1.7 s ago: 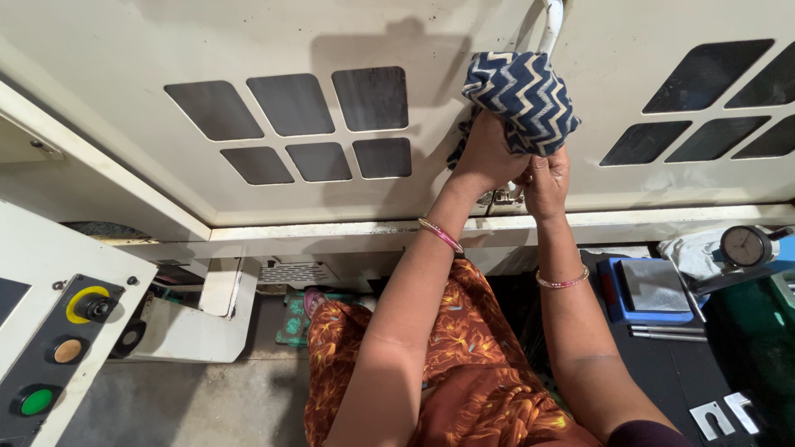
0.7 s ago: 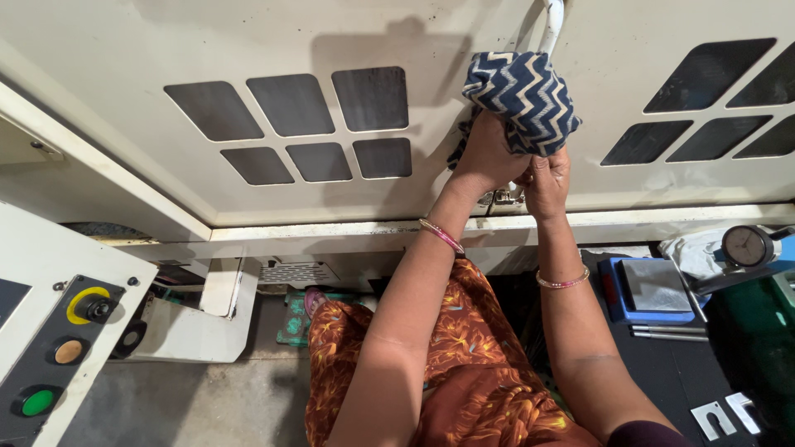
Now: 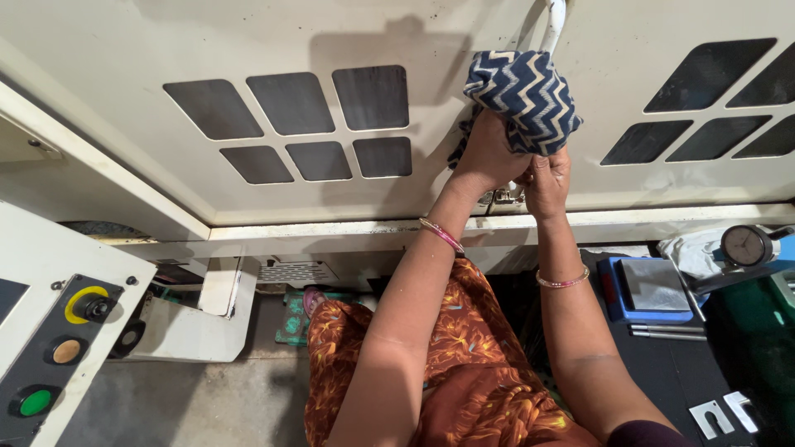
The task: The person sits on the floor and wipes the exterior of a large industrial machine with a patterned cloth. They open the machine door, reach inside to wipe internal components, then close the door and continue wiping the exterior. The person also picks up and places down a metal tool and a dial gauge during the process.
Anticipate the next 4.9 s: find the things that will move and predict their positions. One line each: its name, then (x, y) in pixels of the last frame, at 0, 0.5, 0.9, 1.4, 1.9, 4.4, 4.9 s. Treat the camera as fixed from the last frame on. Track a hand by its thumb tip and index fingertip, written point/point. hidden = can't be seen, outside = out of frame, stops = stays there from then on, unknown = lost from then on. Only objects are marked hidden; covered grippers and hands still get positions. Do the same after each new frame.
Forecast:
blue zigzag patterned cloth: (524, 99) (527, 98) (510, 104) (428, 109) (315, 115) hidden hidden
cream sliding machine door with windows: (325, 125) (328, 125) (327, 126) (276, 129) (198, 137) hidden hidden
steel rod: (668, 335) (668, 335) (668, 335) (668, 335) (668, 335) (756, 414) (683, 296)
left hand: (546, 141)/(526, 103) (542, 144)/(530, 113) (536, 147)/(525, 130) (463, 155)/(455, 131) (369, 147)/(353, 123) unknown
right hand: (541, 149)/(534, 137) (543, 151)/(539, 138) (551, 152)/(545, 132) (560, 149)/(551, 139) (562, 149)/(553, 139) (703, 380)/(708, 397) (675, 309)/(669, 297)

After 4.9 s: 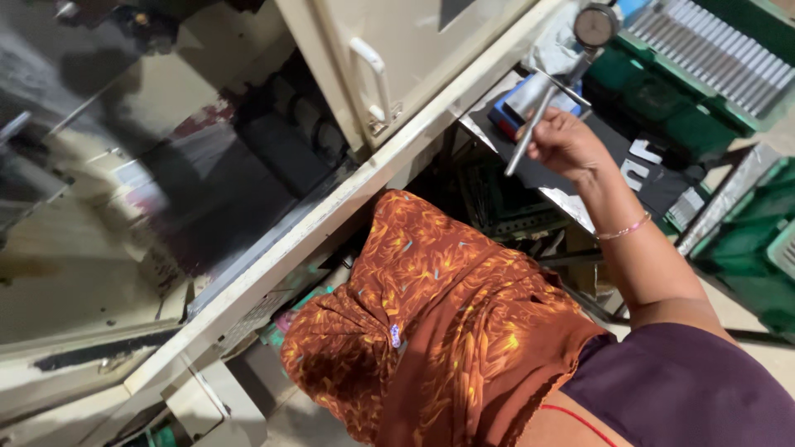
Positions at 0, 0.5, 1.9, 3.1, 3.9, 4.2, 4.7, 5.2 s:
steel rod: (529, 129) (275, 159) (70, 77) (10, 105) outside outside outside outside
steel rod: hidden hidden (51, 82) (85, 118) (76, 156) (69, 158) (75, 151) (81, 137)
right hand: (541, 129)/(532, 120) (300, 125)/(296, 139) (74, 13)/(63, 26) (54, 110)/(68, 66) (40, 155)/(23, 86) (34, 157)/(15, 85) (38, 151)/(17, 78) (39, 111)/(37, 88)

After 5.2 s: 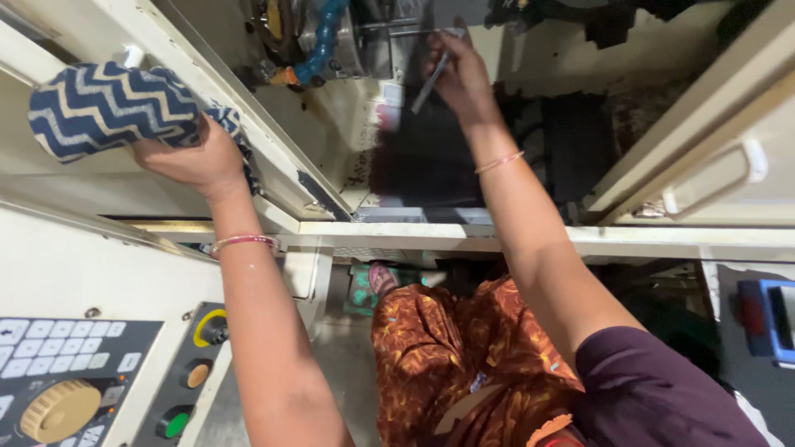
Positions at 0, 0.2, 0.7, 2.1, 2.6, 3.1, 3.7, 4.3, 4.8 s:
blue zigzag patterned cloth: (118, 109) (128, 102) (152, 109) (283, 406) outside (350, 347) (447, 330) (451, 317) (452, 325)
cream sliding machine door with windows: (143, 118) (139, 120) (184, 138) (455, 111) stops
steel rod: (434, 77) (450, 124) (545, 192) hidden hidden hidden outside outside outside
left hand: (190, 107)/(155, 104) (192, 104)/(154, 98) (210, 105)/(171, 101) (285, 397)/(208, 391) (230, 411)/(157, 423) (343, 355)/(285, 322) (462, 306)/(457, 294) (463, 308)/(466, 315) (465, 311)/(466, 316)
right hand: (435, 46)/(441, 29) (433, 100)/(424, 107) (520, 200)/(517, 197) unknown

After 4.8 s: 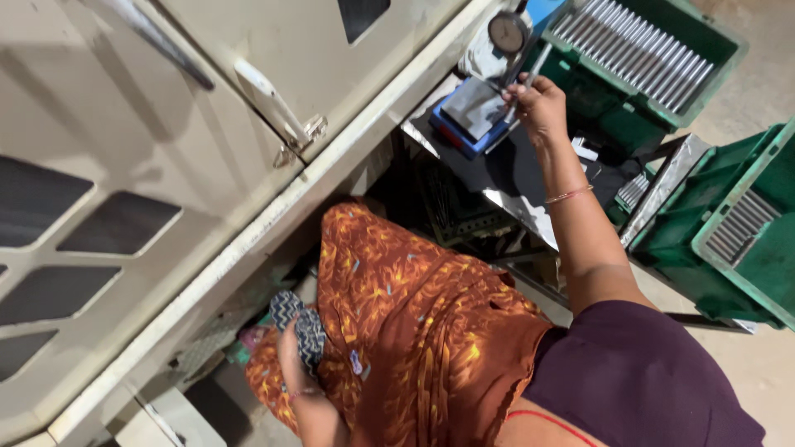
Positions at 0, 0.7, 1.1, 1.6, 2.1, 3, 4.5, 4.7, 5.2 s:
steel rod: (528, 82) (492, 127) (494, 111) (495, 104) (494, 98) (494, 87) (531, 72) (547, 82) (600, 150)
right hand: (520, 88)/(521, 78) (475, 127)/(479, 121) (483, 120)/(484, 113) (485, 120)/(485, 109) (487, 113)/(487, 100) (486, 101)/(486, 87) (524, 75)/(525, 71) (548, 80)/(552, 72) (586, 159)/(599, 148)

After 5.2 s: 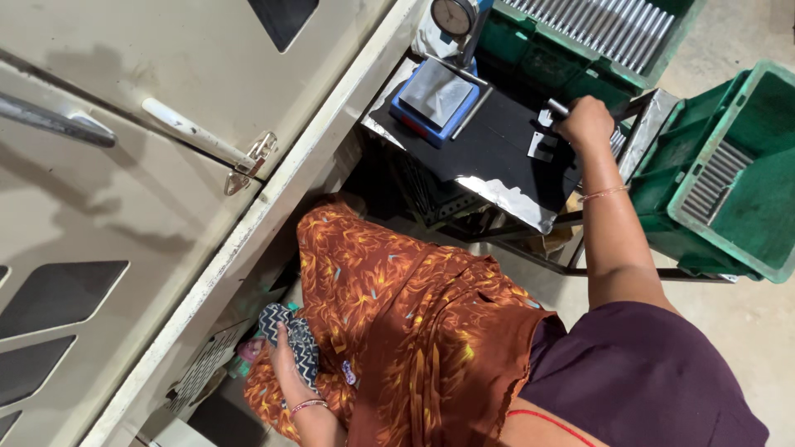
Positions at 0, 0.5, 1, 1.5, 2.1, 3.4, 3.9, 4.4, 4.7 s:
blue zigzag patterned cloth: (292, 340) (291, 346) (295, 338) (313, 374) stops
steel rod: (570, 115) (558, 111) (504, 97) (289, 281) (293, 309) (311, 313) (302, 316) (309, 307) (311, 305)
flat notched metal snap gauge: (547, 119) (541, 122) (487, 147) (283, 338) (285, 332) (295, 333) (288, 333) (302, 313) (312, 296)
left hand: (286, 328)/(298, 328) (267, 329)/(276, 325) (294, 320)/(290, 310) (313, 300)/(324, 291) (294, 312)/(321, 302) (311, 316)/(325, 303) (301, 317)/(319, 308) (311, 305)/(324, 295) (316, 297)/(319, 286)
right hand: (557, 127)/(569, 113) (549, 128)/(561, 106) (493, 130)/(505, 114) (298, 301)/(301, 295) (305, 309)/(285, 299) (314, 308)/(318, 311) (305, 313)/(314, 317) (320, 317)/(308, 314) (320, 320)/(301, 312)

